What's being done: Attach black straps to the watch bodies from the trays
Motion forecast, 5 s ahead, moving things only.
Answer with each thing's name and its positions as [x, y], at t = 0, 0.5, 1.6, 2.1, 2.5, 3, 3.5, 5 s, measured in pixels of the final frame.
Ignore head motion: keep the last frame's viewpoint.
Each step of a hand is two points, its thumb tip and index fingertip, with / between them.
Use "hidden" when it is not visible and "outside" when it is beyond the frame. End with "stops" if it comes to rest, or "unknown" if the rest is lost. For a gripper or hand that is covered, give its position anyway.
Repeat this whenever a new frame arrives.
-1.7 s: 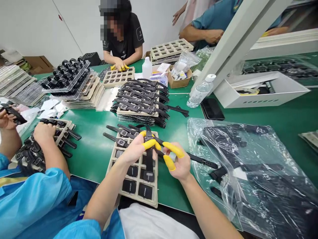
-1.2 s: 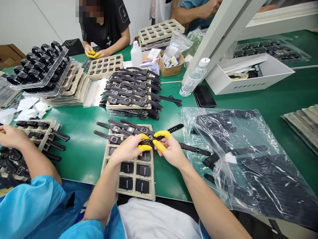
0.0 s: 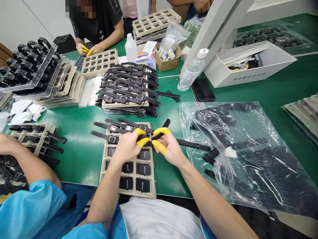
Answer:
black smartwatch: [147, 139] [118, 123] [151, 134] [152, 135] [153, 135] [157, 141] [151, 136] [149, 136]
left hand: [145, 140]/[145, 136] [123, 123]/[118, 121] [155, 135]/[148, 135] [157, 137]/[151, 136] [157, 138]/[150, 137] [166, 142]/[158, 142] [154, 139]/[154, 133] [147, 140]/[156, 130]
right hand: [153, 141]/[157, 135] [166, 130]/[170, 143] [159, 136]/[160, 133] [160, 137]/[162, 134] [160, 138]/[163, 134] [167, 127]/[171, 125] [166, 128]/[169, 132] [154, 139]/[155, 143]

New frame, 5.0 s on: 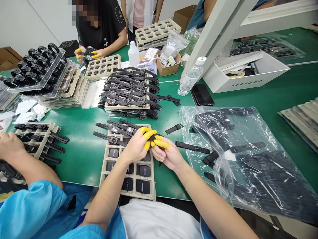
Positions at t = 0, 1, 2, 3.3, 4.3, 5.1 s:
black smartwatch: [151, 137] [150, 139] [138, 130] [150, 138] [126, 139] [127, 142]
left hand: [148, 141]/[157, 132] [148, 143]/[155, 137] [143, 129]/[140, 129] [150, 143]/[157, 134] [115, 136]/[120, 137] [119, 146]/[119, 142]
right hand: [155, 140]/[156, 144] [151, 140]/[154, 146] [168, 128]/[171, 129] [153, 137]/[155, 143] [144, 146]/[140, 147] [154, 143]/[153, 140]

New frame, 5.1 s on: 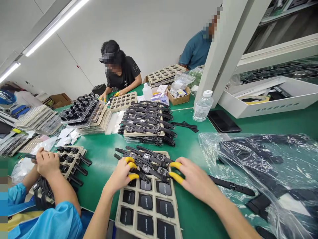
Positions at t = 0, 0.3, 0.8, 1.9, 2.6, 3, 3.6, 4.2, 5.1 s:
black square watch body: [164, 189] [164, 189] [165, 188] [165, 169] [163, 166] [162, 165] [166, 169] stops
black watch strap: [232, 186] [215, 175] [193, 161] [170, 178] [171, 177] [173, 173] [171, 180] [171, 175] [166, 177]
left hand: [137, 172]/[137, 168] [139, 173]/[139, 170] [162, 195]/[160, 191] [163, 172]/[171, 164] [167, 170]/[165, 163] [164, 164]/[162, 161] [164, 171]/[173, 164] [165, 171]/[172, 162] [166, 174]/[170, 165]

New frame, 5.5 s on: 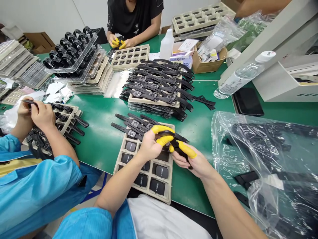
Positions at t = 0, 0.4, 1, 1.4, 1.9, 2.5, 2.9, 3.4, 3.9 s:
black square watch body: [166, 137] [153, 125] [175, 140] [175, 142] [177, 141] [177, 142] [167, 142] [162, 153] [162, 154]
black watch strap: [181, 152] [189, 150] [184, 152] [184, 156] [185, 150] [185, 150] [182, 149] [177, 163] [179, 164]
left hand: [172, 137]/[169, 132] [159, 125]/[156, 122] [169, 143]/[182, 136] [168, 144]/[182, 136] [172, 144]/[184, 135] [174, 146]/[183, 138] [152, 134]/[158, 128] [145, 143]/[147, 145] [157, 126]/[161, 123]
right hand: [177, 143]/[174, 152] [181, 142]/[181, 145] [178, 144]/[179, 148] [178, 145]/[178, 150] [182, 142]/[181, 148] [179, 143]/[179, 148] [178, 148]/[174, 147] [181, 163]/[188, 166] [179, 136]/[177, 135]

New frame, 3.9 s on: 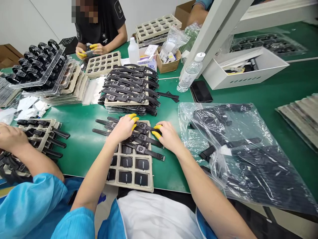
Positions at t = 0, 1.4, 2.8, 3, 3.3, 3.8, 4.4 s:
black smartwatch: [129, 126] [129, 126] [151, 136] [155, 137] [148, 127] [146, 130] [151, 134]
left hand: [134, 125]/[137, 122] [118, 121]/[120, 120] [145, 142]/[152, 126] [155, 144]/[155, 135] [146, 132]/[145, 127] [146, 133]/[145, 129] [149, 139]/[150, 136]
right hand: [154, 131]/[153, 130] [155, 131]/[152, 131] [160, 135]/[156, 136] [161, 135]/[156, 135] [168, 128]/[179, 117] [161, 133]/[164, 136] [156, 133]/[158, 132]

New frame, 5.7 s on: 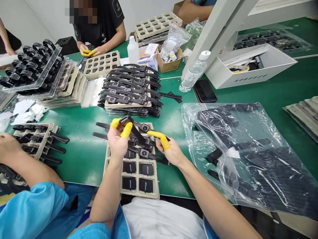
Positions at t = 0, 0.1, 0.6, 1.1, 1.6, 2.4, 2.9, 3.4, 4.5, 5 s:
black smartwatch: [125, 121] [124, 121] [153, 134] [153, 133] [155, 135] [152, 133] [150, 134] [152, 135] [157, 139] [156, 137]
left hand: [131, 124]/[124, 122] [131, 122]/[124, 121] [159, 136]/[155, 134] [162, 136]/[155, 135] [164, 139]/[158, 138] [162, 137]/[154, 132] [158, 134]/[151, 137] [162, 138]/[155, 137] [149, 140]/[162, 132] [150, 140]/[161, 131]
right hand: [162, 137]/[161, 150] [162, 137]/[157, 144] [159, 132]/[160, 134] [162, 132]/[160, 127] [162, 135]/[161, 129] [158, 139]/[158, 129] [160, 137]/[159, 134] [171, 131]/[174, 130] [156, 144]/[155, 147] [158, 140]/[159, 143]

